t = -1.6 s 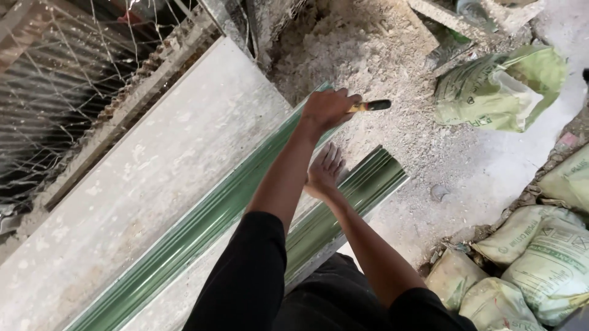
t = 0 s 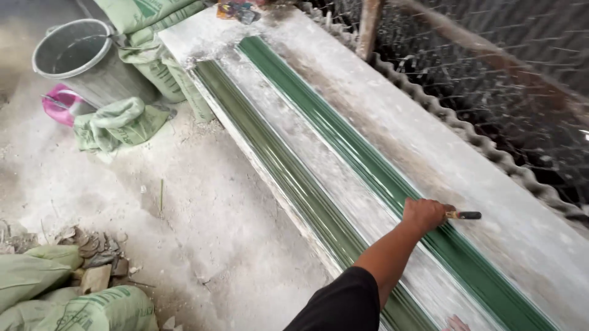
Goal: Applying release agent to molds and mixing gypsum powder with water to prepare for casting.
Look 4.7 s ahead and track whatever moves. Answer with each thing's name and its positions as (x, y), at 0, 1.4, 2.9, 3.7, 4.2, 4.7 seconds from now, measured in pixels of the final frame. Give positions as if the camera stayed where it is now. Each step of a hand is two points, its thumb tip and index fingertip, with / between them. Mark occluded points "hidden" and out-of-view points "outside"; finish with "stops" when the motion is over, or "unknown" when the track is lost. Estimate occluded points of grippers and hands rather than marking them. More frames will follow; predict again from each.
wide paintbrush with wooden handle: (449, 214) (266, 46) (383, 139) outside outside outside
left hand: (446, 220)/(456, 214) (263, 51)/(273, 42) (385, 146)/(377, 145) outside outside outside

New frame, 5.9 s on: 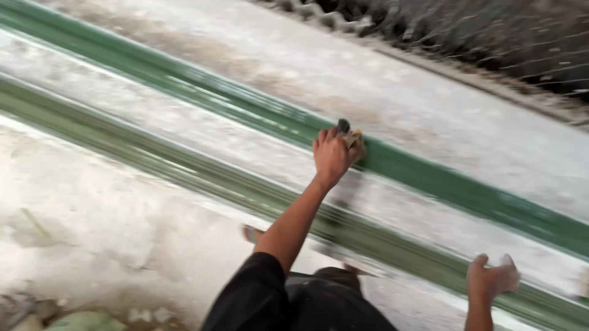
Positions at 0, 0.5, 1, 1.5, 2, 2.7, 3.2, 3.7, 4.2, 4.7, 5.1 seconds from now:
wide paintbrush with wooden handle: (351, 139) (175, 71) (33, 11) outside outside outside outside stops
left hand: (357, 150)/(346, 143) (190, 78)/(182, 76) (56, 20)/(48, 18) outside outside outside outside outside outside outside outside
right hand: (482, 256)/(507, 261) (240, 166)/(236, 161) (84, 88)/(85, 87) (22, 48)/(26, 47) outside outside outside outside outside outside outside

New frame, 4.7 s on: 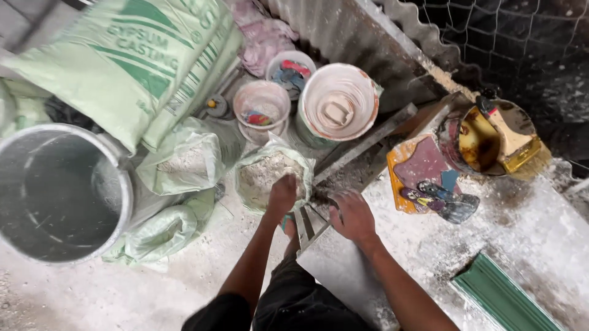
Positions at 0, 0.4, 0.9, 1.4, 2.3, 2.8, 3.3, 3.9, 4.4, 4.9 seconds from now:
plaster-coated orange mixing bucket: (339, 103) (339, 106) (341, 103) (316, 122) (389, 286) (397, 312) (401, 328) stops
white plastic scoop: (336, 112) (336, 112) (336, 112) (336, 112) (354, 220) (362, 209) (378, 222) (368, 213) (366, 211) (376, 217)
left hand: (294, 179)/(295, 181) (322, 125)/(305, 130) (320, 124)/(312, 124) (288, 158)/(282, 151) outside/(354, 328) outside outside/(371, 317) outside/(366, 296) (388, 311)/(367, 283) (399, 300)/(361, 262)
right hand: (333, 211)/(333, 197) (333, 212)/(334, 204) (336, 207)/(337, 202) (339, 207)/(338, 206) (368, 312)/(353, 280) (378, 318)/(374, 263) outside/(407, 281) (399, 280)/(392, 255) (399, 254)/(384, 245) (415, 277)/(383, 268)

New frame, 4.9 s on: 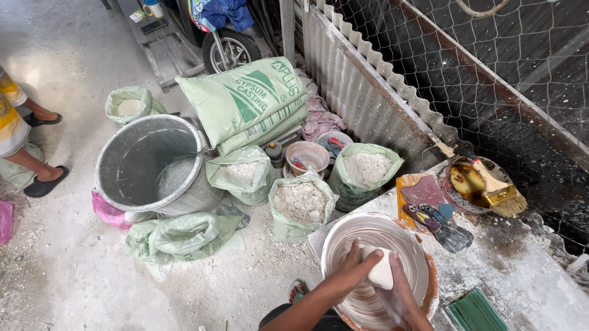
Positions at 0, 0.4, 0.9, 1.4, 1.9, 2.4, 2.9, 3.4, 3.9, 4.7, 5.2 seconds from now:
white plastic scoop: (378, 267) (374, 272) (378, 266) (371, 257) (378, 266) (378, 268) (380, 270) (378, 273) (381, 271) (382, 275) (383, 269)
left hand: (379, 253)/(355, 242) (373, 258)/(350, 239) (391, 282)/(364, 245) (376, 273)/(359, 246) (388, 276)/(372, 244) (389, 267)/(366, 252) (384, 271)/(369, 253) (370, 256)/(364, 255) (368, 249)/(368, 242) (361, 242)/(365, 246) (360, 247)/(364, 250)
right hand: (397, 254)/(373, 255) (385, 261)/(382, 256) (396, 261)/(369, 277) (382, 271)/(385, 266) (385, 286)/(389, 246) (377, 280)/(386, 256) (372, 284)/(386, 256) (367, 287)/(381, 257) (388, 267)/(396, 253) (415, 252)/(390, 248) (412, 248)/(390, 237)

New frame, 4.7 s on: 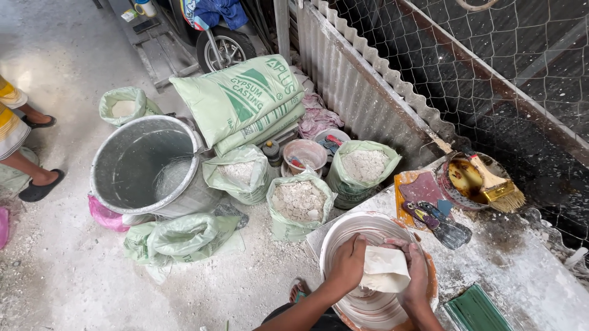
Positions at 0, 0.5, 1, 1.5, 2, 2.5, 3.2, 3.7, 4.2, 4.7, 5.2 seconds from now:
white plastic scoop: (384, 269) (385, 263) (381, 263) (380, 268) (379, 264) (382, 268) (382, 264) (365, 268) (363, 278) (373, 251) (365, 247)
putty knife with purple and yellow handle: (436, 226) (436, 226) (436, 226) (436, 226) (436, 226) (436, 226) (436, 226) (436, 226) (432, 224) (340, 206) (334, 268)
left hand: (362, 236)/(367, 241) (361, 242)/(366, 245) (382, 270)/(373, 245) (382, 279)/(371, 253) (378, 259)/(362, 236) (376, 261)/(371, 241) (367, 265)/(368, 235) (426, 217)/(429, 210) (416, 215)/(419, 211) (344, 252)/(336, 226) (327, 304)/(318, 279)
right hand: (416, 246)/(391, 242) (413, 241)/(391, 232) (386, 271)/(389, 247) (384, 284)/(388, 251) (372, 288)/(386, 254) (373, 286)/(391, 260) (369, 284)/(390, 254) (357, 285)/(373, 262) (360, 294)/(369, 269) (371, 276)/(390, 252) (366, 273)/(376, 242)

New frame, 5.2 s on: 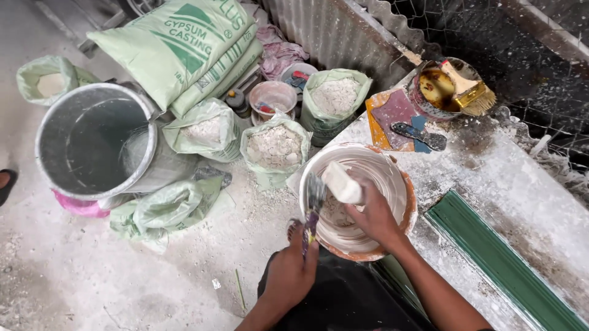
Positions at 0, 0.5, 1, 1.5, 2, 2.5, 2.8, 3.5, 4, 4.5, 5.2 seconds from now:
white plastic scoop: (341, 183) (347, 191) (355, 195) (358, 199) (355, 195) (359, 189) (366, 187) (366, 190) (357, 189) (379, 178) (428, 166)
putty knife with purple and yellow handle: (313, 210) (295, 205) (338, 228) (338, 224) (320, 194) (318, 187) (328, 187) (329, 187) (314, 188) (303, 181) (288, 152)
left hand: (311, 244)/(299, 223) (321, 254)/(298, 229) (344, 269)/(326, 252) (351, 269)/(333, 248) (347, 222)/(327, 209) (359, 213)/(338, 191) (365, 214)/(344, 191) (366, 214)/(345, 190) (328, 193)/(336, 189) (327, 197)/(329, 189) (290, 164)/(283, 161)
right hand: (345, 207)/(351, 175) (347, 209)/(355, 179) (348, 211)/(362, 181) (350, 213)/(363, 183) (376, 188)/(382, 173) (420, 235)/(419, 225) (407, 285)/(409, 277) (404, 277)/(407, 275) (422, 209)/(426, 184) (405, 182)/(406, 156) (430, 182)/(441, 175)

